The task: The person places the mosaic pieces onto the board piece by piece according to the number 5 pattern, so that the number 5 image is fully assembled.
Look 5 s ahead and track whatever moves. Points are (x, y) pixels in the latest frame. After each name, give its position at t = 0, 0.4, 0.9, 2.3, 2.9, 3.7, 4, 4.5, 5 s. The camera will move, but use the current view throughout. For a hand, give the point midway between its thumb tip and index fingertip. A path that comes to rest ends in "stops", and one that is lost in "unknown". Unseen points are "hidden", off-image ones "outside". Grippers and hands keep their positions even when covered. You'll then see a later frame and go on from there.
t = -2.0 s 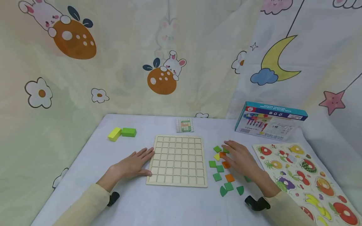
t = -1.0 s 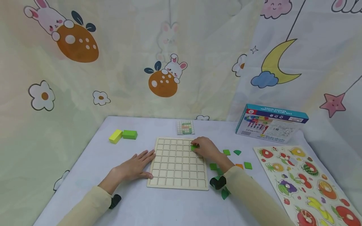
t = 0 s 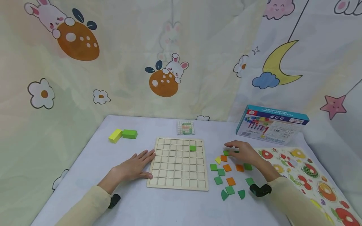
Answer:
light green square tile: (226, 153) (227, 153) (209, 145) (186, 148) stops
light green square tile: (248, 167) (248, 167) (248, 167) (248, 167) (248, 165) (203, 148) (186, 147) (180, 147) (180, 148)
right hand: (228, 150) (229, 154) (211, 146) (200, 143) (246, 164) (203, 148) (184, 147) (177, 148) (191, 143)

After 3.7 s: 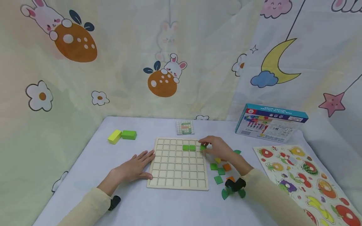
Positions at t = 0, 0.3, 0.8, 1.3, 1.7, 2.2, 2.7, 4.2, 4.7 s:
light green square tile: (203, 148) (185, 147) (179, 147) stops
dark green quarter-circle tile: (238, 152) (238, 152) (238, 152) (238, 152) (238, 152) (237, 151) (211, 143) (173, 147) (173, 147)
right hand: (202, 148) (183, 147) (177, 148) (191, 143) (234, 147) (237, 151) (212, 142) (171, 146) (207, 146)

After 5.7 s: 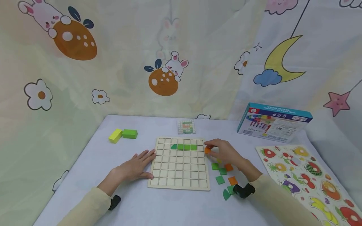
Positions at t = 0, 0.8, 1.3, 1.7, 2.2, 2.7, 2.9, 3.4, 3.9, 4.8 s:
orange square tile: (208, 151) (174, 152) stops
orange square tile: (228, 168) (228, 168) (228, 168) (229, 167) (229, 167) (217, 159) (198, 157) (172, 159) stops
right hand: (207, 150) (172, 152) (172, 152) (197, 150) (229, 167) (216, 159) (197, 158) (170, 160) (170, 159) (237, 164)

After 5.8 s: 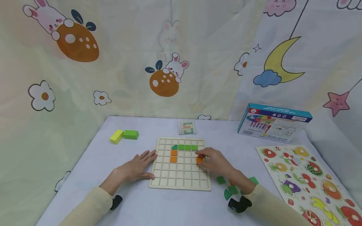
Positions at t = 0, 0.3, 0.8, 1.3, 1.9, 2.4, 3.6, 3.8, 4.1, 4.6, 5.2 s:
orange square tile: (200, 160) (181, 160) stops
orange square tile: (232, 183) (232, 183) (232, 183) (232, 183) (232, 183) (233, 177) (188, 159) stops
yellow quarter-circle tile: (220, 159) (220, 159) (220, 159) (220, 159) (220, 159) (220, 159) (220, 159) (220, 159) (220, 159) (220, 157) (200, 158)
right hand: (198, 160) (179, 160) (178, 160) (188, 156) (231, 176) (233, 177) (187, 159) (193, 156) (217, 153) (220, 156) (198, 158)

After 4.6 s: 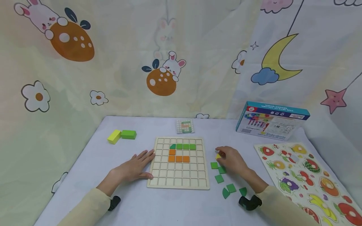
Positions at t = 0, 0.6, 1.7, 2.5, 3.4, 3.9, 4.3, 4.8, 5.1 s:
yellow quarter-circle tile: (218, 156) (198, 157) (193, 159) stops
green square tile: (222, 170) (222, 170) (222, 170) (222, 170) (193, 166) stops
green square tile: (219, 179) (219, 179) (219, 179) (219, 179) (219, 179) (219, 179) (219, 179) (219, 179) (211, 174)
right hand: (218, 155) (197, 158) (200, 155) (223, 171) (193, 169) (199, 164) (223, 167) (219, 181) (210, 175)

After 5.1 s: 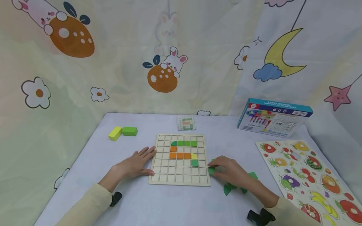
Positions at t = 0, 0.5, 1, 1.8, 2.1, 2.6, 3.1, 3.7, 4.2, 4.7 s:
green square tile: (212, 171) (195, 169) stops
dark green quarter-circle tile: (244, 190) (244, 190) (244, 190) (244, 190) (244, 190) (244, 187) (204, 178) (195, 179) stops
right hand: (211, 172) (194, 172) (202, 165) (254, 177) (245, 187) (242, 188) (203, 180) (193, 180) (203, 174) (250, 178)

